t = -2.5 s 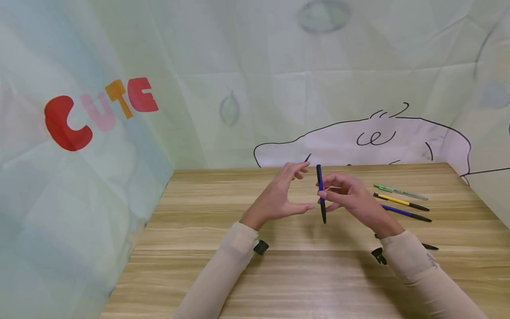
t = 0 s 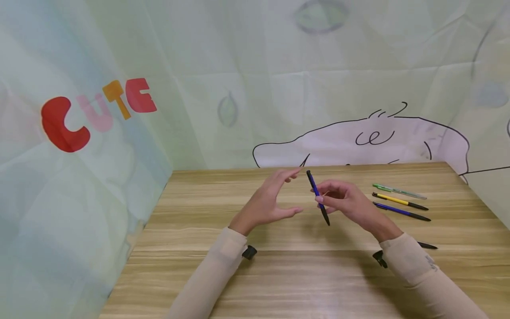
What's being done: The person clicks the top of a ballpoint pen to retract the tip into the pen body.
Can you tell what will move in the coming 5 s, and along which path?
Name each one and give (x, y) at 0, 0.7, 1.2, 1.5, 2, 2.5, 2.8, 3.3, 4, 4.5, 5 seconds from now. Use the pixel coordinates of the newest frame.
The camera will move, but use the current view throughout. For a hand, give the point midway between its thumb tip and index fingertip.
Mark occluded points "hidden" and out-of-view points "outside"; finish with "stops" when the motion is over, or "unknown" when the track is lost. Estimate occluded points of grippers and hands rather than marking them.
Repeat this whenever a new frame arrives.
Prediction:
blue and black ballpoint pen: (319, 198) (333, 201) (349, 202) (359, 203) (370, 207) (382, 209) (388, 211) (395, 215) (397, 220) (397, 223) (398, 224)
left hand: (291, 189) (272, 195) (263, 197) (259, 198) (255, 199) (251, 200) stops
right hand: (305, 195) (319, 199) (334, 200) (344, 202) (355, 205) (367, 206) (372, 208) (379, 212) (384, 219) (383, 222) (383, 223)

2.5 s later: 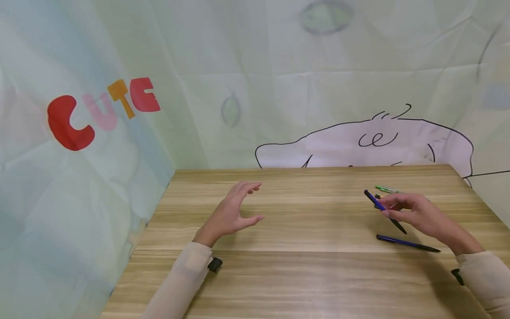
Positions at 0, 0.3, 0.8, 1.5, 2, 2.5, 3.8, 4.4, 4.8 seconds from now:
blue and black ballpoint pen: (385, 211) (391, 213) (399, 217) (401, 221) (400, 225) (400, 225) (392, 224) stops
right hand: (369, 208) (375, 210) (382, 214) (387, 221) (386, 224) (386, 225) (387, 223) (385, 235) (385, 239)

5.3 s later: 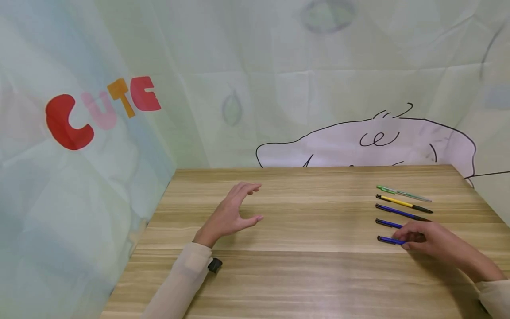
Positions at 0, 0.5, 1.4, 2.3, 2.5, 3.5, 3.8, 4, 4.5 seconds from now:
blue and black ballpoint pen: (400, 242) (400, 236) (388, 222) (368, 211) (364, 209) (346, 202) (341, 200) (338, 199) (336, 200)
left hand: (253, 201) (253, 199) (266, 194) (288, 190) (295, 189) (319, 188) (323, 188) (326, 188) (329, 190)
right hand: (386, 240) (385, 235) (369, 217) (353, 206) (349, 204) (333, 195) (329, 194) (326, 193) (325, 192)

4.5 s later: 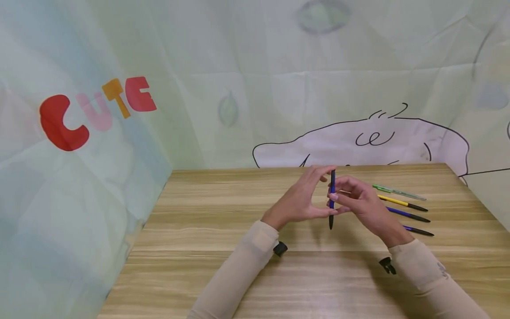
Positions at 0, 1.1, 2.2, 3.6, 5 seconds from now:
blue and black ballpoint pen: (331, 199) (338, 205) (369, 220) (396, 234) (397, 243)
left hand: (325, 189) (317, 192) (279, 197) (254, 200) (254, 200)
right hand: (321, 191) (324, 199) (352, 216) (380, 233) (381, 240)

